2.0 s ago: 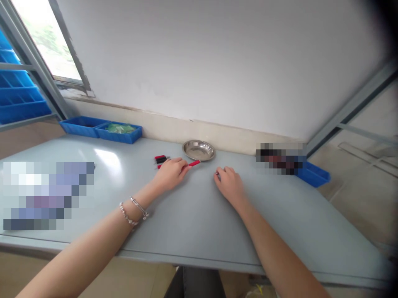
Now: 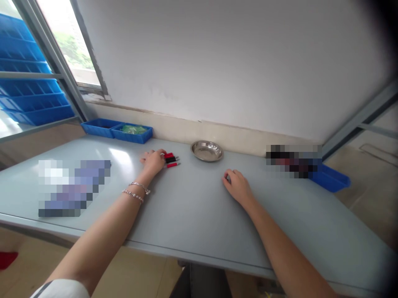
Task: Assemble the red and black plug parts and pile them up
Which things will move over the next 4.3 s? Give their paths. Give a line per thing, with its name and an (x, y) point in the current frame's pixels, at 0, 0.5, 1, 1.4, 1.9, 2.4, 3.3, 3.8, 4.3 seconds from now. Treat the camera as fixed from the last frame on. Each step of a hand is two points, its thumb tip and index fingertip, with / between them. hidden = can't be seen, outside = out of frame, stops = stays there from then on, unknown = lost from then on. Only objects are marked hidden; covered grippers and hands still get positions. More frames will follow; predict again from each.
pen with red grip: (172, 166) (172, 166) (172, 166) (174, 164) (174, 165) (174, 165) (206, 178) (213, 175) (214, 173)
left hand: (162, 155)/(166, 155) (163, 155)/(167, 155) (175, 160)/(173, 161) (175, 165)/(173, 165) (175, 166)/(172, 166) (176, 166)/(172, 167) (206, 180)/(205, 179) (208, 178)/(205, 174) (207, 174)/(203, 177)
right hand: (226, 179)/(225, 179) (226, 179)/(225, 180) (226, 178)/(225, 179) (226, 178)/(225, 179) (226, 178)/(225, 180) (225, 177)/(225, 179) (213, 177)/(214, 182) (219, 171)/(223, 182) (221, 170)/(224, 181)

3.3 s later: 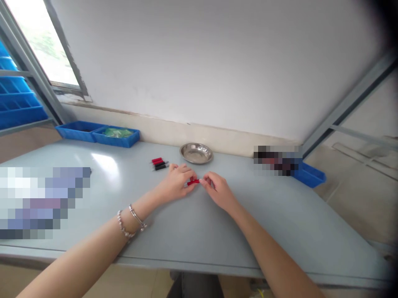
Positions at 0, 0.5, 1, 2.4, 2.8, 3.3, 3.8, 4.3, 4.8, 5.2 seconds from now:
pen with red grip: (193, 182) (200, 179) (202, 177) (198, 175) (199, 176) (199, 176) (199, 176) (184, 156) (152, 154) (153, 157)
left hand: (195, 184)/(194, 183) (197, 182)/(194, 178) (196, 178)/(192, 181) (192, 173)/(187, 182) (193, 174)/(188, 182) (193, 174)/(187, 182) (193, 173)/(187, 183) (177, 157)/(174, 166) (147, 156)/(147, 159) (148, 158)/(147, 161)
right hand: (202, 180)/(204, 185) (208, 174)/(212, 185) (209, 173)/(213, 184) (206, 177)/(206, 177) (207, 175)/(209, 185) (207, 176)/(207, 180) (208, 178)/(207, 178) (211, 175)/(211, 174) (215, 174)/(216, 173) (218, 172)/(217, 171)

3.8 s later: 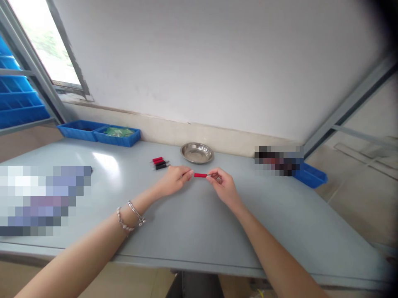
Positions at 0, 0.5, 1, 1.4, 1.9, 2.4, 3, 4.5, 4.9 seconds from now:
pen with red grip: (200, 175) (185, 156) (153, 153) (154, 156) (155, 157) (157, 157) stops
left hand: (194, 172)/(188, 183) (178, 156)/(175, 166) (148, 155)/(149, 159) (149, 158)/(148, 160) (149, 158)/(149, 159) (149, 159)/(152, 159) (149, 158)/(154, 159) (162, 169)/(159, 169) (167, 171)/(160, 155)
right hand: (209, 177)/(208, 177) (212, 175)/(212, 174) (216, 174)/(216, 172) (219, 172)/(218, 171) (215, 177)/(214, 178) stops

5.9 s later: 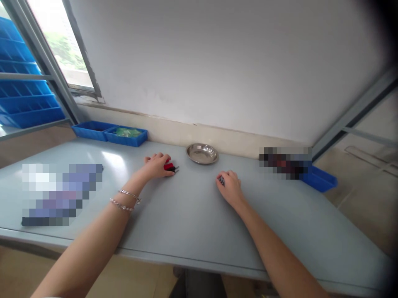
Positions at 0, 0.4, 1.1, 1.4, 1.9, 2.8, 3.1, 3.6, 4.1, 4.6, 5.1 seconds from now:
pen with black grip: (172, 171) (172, 170) (172, 171) (172, 171) (174, 172) (174, 174) (174, 175) (174, 174) (194, 186) (199, 182) (206, 176)
left hand: (174, 172)/(170, 161) (174, 173)/(169, 161) (177, 174)/(174, 161) (177, 175)/(173, 166) (175, 175)/(173, 172) (177, 178)/(174, 175) (176, 178)/(174, 176) (177, 178)/(174, 177) (197, 189)/(197, 186) (202, 186)/(201, 179) (201, 179)/(200, 178)
right hand: (219, 180)/(218, 180) (219, 180)/(218, 181) (219, 181)/(217, 182) (218, 181)/(218, 182) (219, 181)/(217, 182) (219, 181)/(217, 182) (219, 181)/(217, 182) (218, 181)/(217, 182) (206, 182)/(205, 187) (208, 180)/(208, 188) (215, 173)/(214, 185)

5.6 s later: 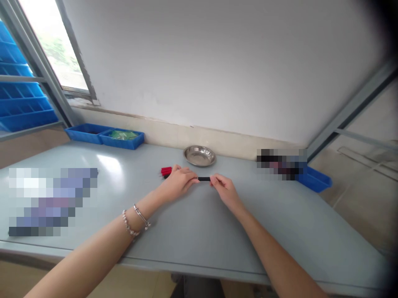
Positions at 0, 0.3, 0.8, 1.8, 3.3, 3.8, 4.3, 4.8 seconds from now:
pen with black grip: (204, 179) (203, 178) (204, 179) (203, 178) (202, 178) (202, 177) (188, 161) (162, 161)
left hand: (200, 181)/(195, 184) (199, 179)/(194, 183) (199, 180)/(194, 183) (198, 179)/(193, 183) (197, 176)/(190, 186) (197, 171)/(189, 189) (183, 159)/(180, 172) (159, 161)/(156, 164)
right hand: (212, 177)/(213, 187) (211, 179)/(211, 185) (213, 176)/(214, 188) (212, 178)/(212, 183) (211, 180)/(210, 181) (212, 180)/(210, 180) (215, 178)/(213, 178) (218, 177)/(218, 176)

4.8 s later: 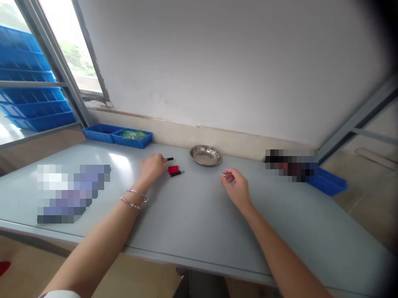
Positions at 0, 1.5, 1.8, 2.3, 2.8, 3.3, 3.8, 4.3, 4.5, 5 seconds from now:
pen with black grip: (175, 174) (175, 174) (175, 174) (178, 173) (179, 173) (187, 176) (198, 180) (198, 190) (199, 190) (209, 177)
left hand: (166, 160)/(164, 162) (166, 164)/(166, 166) (167, 164)/(167, 164) (180, 170)/(178, 170) (182, 174)/(181, 172) (186, 173)/(184, 174) (203, 182)/(203, 177) (207, 189)/(205, 185) (206, 187)/(205, 184) (202, 175)/(200, 175)
right hand: (223, 176)/(223, 175) (220, 181)/(219, 180) (220, 180)/(219, 180) (221, 181)/(220, 179) (223, 180)/(220, 178) (221, 180)/(219, 178) (210, 183)/(206, 180) (208, 187)/(202, 189) (207, 188)/(202, 189) (215, 178)/(214, 184)

